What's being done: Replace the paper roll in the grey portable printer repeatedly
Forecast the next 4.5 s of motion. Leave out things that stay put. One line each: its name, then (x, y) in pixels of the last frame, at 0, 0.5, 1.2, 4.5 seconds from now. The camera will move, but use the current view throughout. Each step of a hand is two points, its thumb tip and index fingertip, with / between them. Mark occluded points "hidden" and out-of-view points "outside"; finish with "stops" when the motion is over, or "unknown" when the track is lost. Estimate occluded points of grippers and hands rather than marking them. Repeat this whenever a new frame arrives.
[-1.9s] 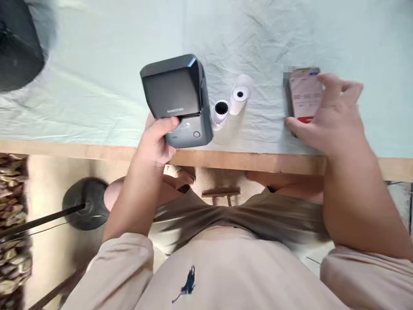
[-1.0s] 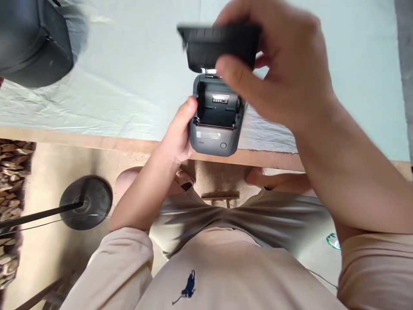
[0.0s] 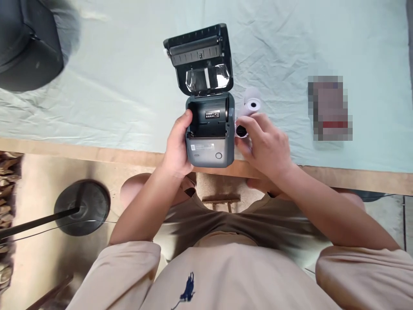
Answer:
grey portable printer: (210, 127) (211, 125) (223, 131) (240, 139)
white paper roll with wide black core: (241, 133) (287, 103) (290, 103) hidden
left hand: (186, 104)/(211, 110) (186, 105)/(213, 108) (205, 109)/(225, 117) unknown
right hand: (239, 135)/(235, 125) (281, 113)/(280, 97) (280, 113)/(290, 88) (265, 122)/(284, 111)

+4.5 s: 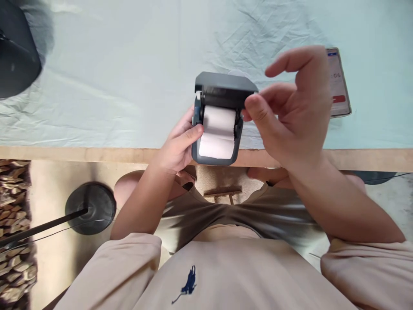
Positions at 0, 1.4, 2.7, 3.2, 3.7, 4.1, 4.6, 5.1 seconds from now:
grey portable printer: (218, 125) (201, 109) (201, 110) (202, 111) (203, 111) (204, 112) (211, 121) (206, 116)
white paper roll with wide black core: hidden (284, 73) hidden hidden hidden hidden (271, 86) (271, 86)
white paper roll with narrow core: (236, 94) (236, 94) (289, 66) (272, 82) (276, 92) (270, 89) (223, 101) (206, 117)
right hand: (242, 102)/(262, 88) (268, 86)/(271, 74) (290, 78)/(293, 60) (283, 70)/(270, 63) (261, 102)/(267, 66) (243, 99)/(257, 66) (231, 107)/(211, 99) (215, 122)/(215, 138)

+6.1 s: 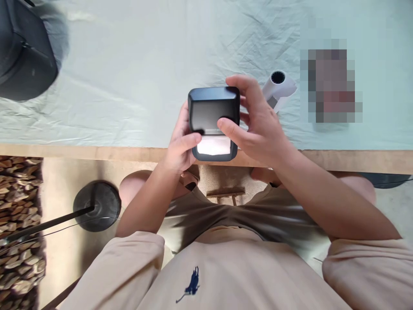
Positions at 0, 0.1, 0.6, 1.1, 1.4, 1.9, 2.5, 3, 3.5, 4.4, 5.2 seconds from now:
grey portable printer: (214, 123) (211, 125) (213, 125) (212, 124) (215, 123) (221, 124) (208, 116) (208, 115) (210, 116) (215, 124) (212, 116)
white paper roll with wide black core: (276, 87) (276, 87) (276, 87) (276, 87) (276, 87) (276, 87) (276, 87) (276, 87) (271, 83) (225, 106) (213, 119)
white paper roll with narrow core: (214, 143) (209, 147) (209, 147) (210, 143) (215, 127) (224, 123) (287, 89) (249, 118) stops
left hand: (207, 137)/(205, 104) (201, 124)/(206, 107) (207, 117)/(212, 109) (185, 101)/(199, 105) (188, 100)/(212, 110) (209, 120)/(216, 107) (183, 102)/(203, 107) (184, 102)/(201, 105) (186, 102)/(204, 105) (200, 115)/(209, 104) (215, 133)/(205, 101)
right hand: (222, 122)/(221, 89) (214, 128)/(217, 90) (211, 130)/(216, 93) (220, 139)/(218, 84) (222, 109)/(239, 80) (231, 127)/(227, 121) (266, 94)/(265, 88) (243, 129)/(242, 106) (261, 93)/(267, 71) (238, 110)/(216, 99) (226, 106)/(225, 72)

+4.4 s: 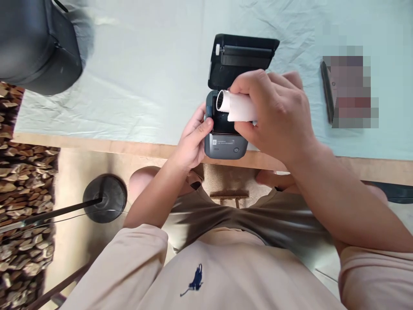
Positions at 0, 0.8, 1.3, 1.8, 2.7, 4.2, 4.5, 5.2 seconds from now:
grey portable printer: (226, 123) (224, 115) (224, 119) (222, 125) (225, 121) (219, 113) stops
white paper roll with wide black core: (237, 106) (222, 119) (223, 141) (217, 149) (225, 119) hidden (300, 89) (300, 89)
white paper roll with narrow core: (259, 119) (259, 119) (259, 119) (259, 119) (259, 119) (259, 119) (259, 119) (258, 109)
left hand: (214, 113)/(221, 103) (226, 132)/(218, 101) (221, 133)/(217, 106) (209, 117)/(221, 112) (204, 103)/(224, 110) (194, 101)/(216, 104) (193, 102)/(214, 105) (200, 103)/(215, 104)
right hand: (250, 110)/(228, 98) (240, 105)/(242, 71) (237, 115)/(228, 91) (226, 128)/(221, 96) (260, 97)/(290, 95) unknown

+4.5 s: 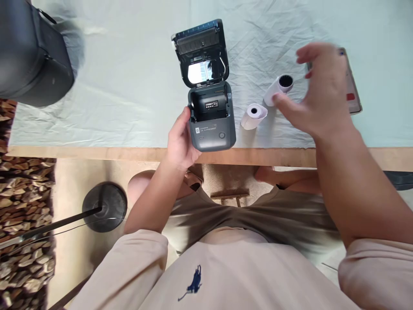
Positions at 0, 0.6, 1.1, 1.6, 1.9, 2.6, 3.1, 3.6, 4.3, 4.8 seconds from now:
grey portable printer: (211, 113) (214, 113) (221, 120) (221, 121) (215, 116) (215, 117) (215, 117) (219, 120) stops
white paper roll with narrow core: (252, 116) (249, 108) (223, 106) (225, 106) (213, 117) (215, 117) (215, 119) (222, 137) (218, 140) (216, 139)
left hand: (186, 104)/(205, 106) (192, 105)/(207, 105) (206, 109)/(214, 111) (207, 110)/(216, 112) (199, 106)/(214, 112) (212, 126)/(211, 111) (217, 130)/(212, 109) (223, 149)/(212, 107) (187, 104)/(214, 110) (189, 98)/(213, 108)
right hand: (276, 98)/(285, 68) (249, 121)/(252, 92) (240, 112)/(214, 105) (239, 111)/(217, 105) (225, 120)/(219, 128) (227, 115)/(224, 116) (229, 117)/(225, 111) (245, 96)/(250, 45) (217, 124)/(221, 90) (224, 133)/(222, 88)

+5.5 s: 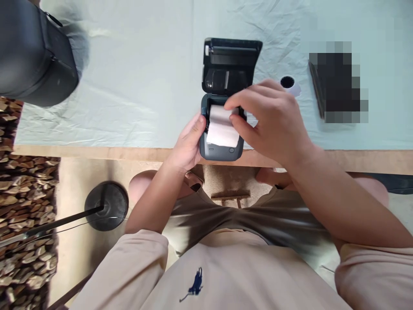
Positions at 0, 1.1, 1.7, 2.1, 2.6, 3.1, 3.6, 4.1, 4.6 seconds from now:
grey portable printer: (223, 123) (214, 118) (216, 117) (219, 119) (222, 123) (220, 121) (218, 120) (221, 119) (220, 123)
white paper roll with wide black core: (288, 86) (288, 86) (279, 90) (288, 76) (237, 109) (219, 113) (218, 120) (223, 122) (220, 133)
white paper roll with narrow core: (223, 117) (258, 101) (249, 116) stops
left hand: (204, 111)/(218, 115) (183, 100)/(213, 109) (185, 100)/(214, 108) (194, 103)/(215, 108) (200, 107)/(215, 108) (196, 105)/(214, 111) (216, 122)/(211, 109) (227, 150)/(192, 90) unknown
right hand: (238, 113)/(228, 117) (243, 113)/(246, 99) (265, 99)/(278, 77) (278, 90)/(301, 52) (235, 128)/(221, 104) (231, 112)/(227, 125) (229, 124)/(224, 129) (240, 98)/(250, 35) (230, 121)/(230, 91)

